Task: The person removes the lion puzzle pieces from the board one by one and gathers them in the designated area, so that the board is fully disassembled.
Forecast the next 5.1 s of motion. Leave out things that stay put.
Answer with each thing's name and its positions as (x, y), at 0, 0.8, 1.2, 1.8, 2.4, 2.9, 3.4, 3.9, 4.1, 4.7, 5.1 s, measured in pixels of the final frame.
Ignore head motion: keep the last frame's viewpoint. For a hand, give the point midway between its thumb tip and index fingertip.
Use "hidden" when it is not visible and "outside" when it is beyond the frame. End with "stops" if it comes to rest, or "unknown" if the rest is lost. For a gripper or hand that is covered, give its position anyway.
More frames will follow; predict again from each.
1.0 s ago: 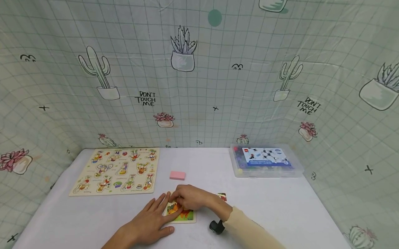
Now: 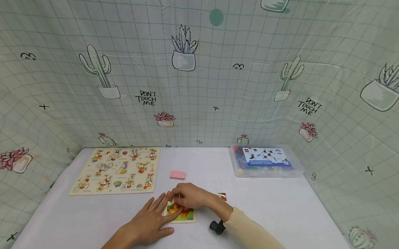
green and orange puzzle piece: (171, 205) (171, 205) (172, 204) (189, 200) (201, 209) stops
right hand: (174, 199) (173, 202) (174, 197) (191, 195) (204, 203) stops

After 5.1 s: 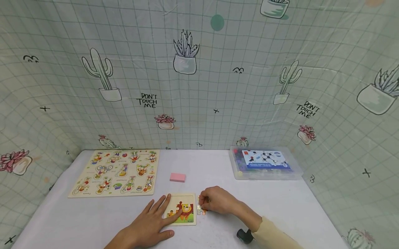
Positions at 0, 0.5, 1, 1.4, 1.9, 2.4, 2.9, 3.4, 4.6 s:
right hand: (203, 205) (203, 205) (204, 205) (203, 202) (189, 203) (184, 203) (184, 201) stops

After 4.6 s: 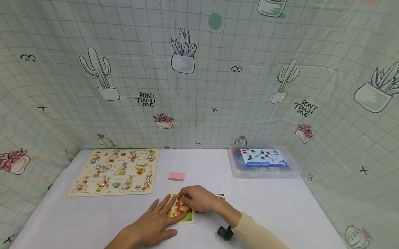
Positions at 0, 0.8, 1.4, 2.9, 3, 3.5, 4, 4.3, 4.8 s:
red lion mane puzzle piece: (180, 206) (180, 206) (180, 205) (203, 198) (206, 199) (211, 208) stops
right hand: (182, 198) (183, 200) (182, 199) (206, 191) (208, 192) (212, 198) (212, 200) stops

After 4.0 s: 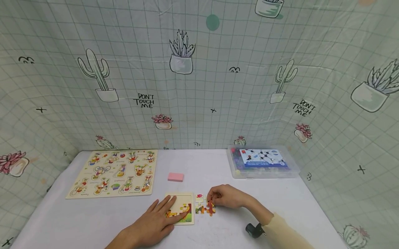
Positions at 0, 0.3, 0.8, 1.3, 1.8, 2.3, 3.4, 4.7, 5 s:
right hand: (212, 200) (212, 202) (212, 203) (212, 203) (212, 202) (212, 201) (187, 205) stops

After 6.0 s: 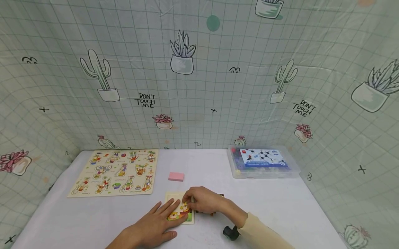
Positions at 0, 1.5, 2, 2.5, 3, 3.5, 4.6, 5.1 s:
yellow lion face puzzle piece: (186, 207) (185, 207) (190, 203) (213, 199) (222, 208) stops
right hand: (187, 203) (187, 204) (192, 198) (214, 195) (222, 204) (222, 204) (221, 204) (221, 207)

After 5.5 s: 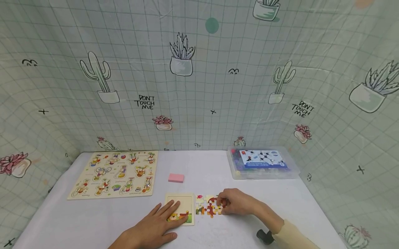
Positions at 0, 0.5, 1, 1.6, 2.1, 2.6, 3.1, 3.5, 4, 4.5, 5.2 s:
left hand: (186, 225) (184, 222) (179, 224) (177, 225) (175, 229) (176, 229) unknown
right hand: (221, 207) (216, 203) (195, 203) (177, 209) (175, 211) (174, 211) stops

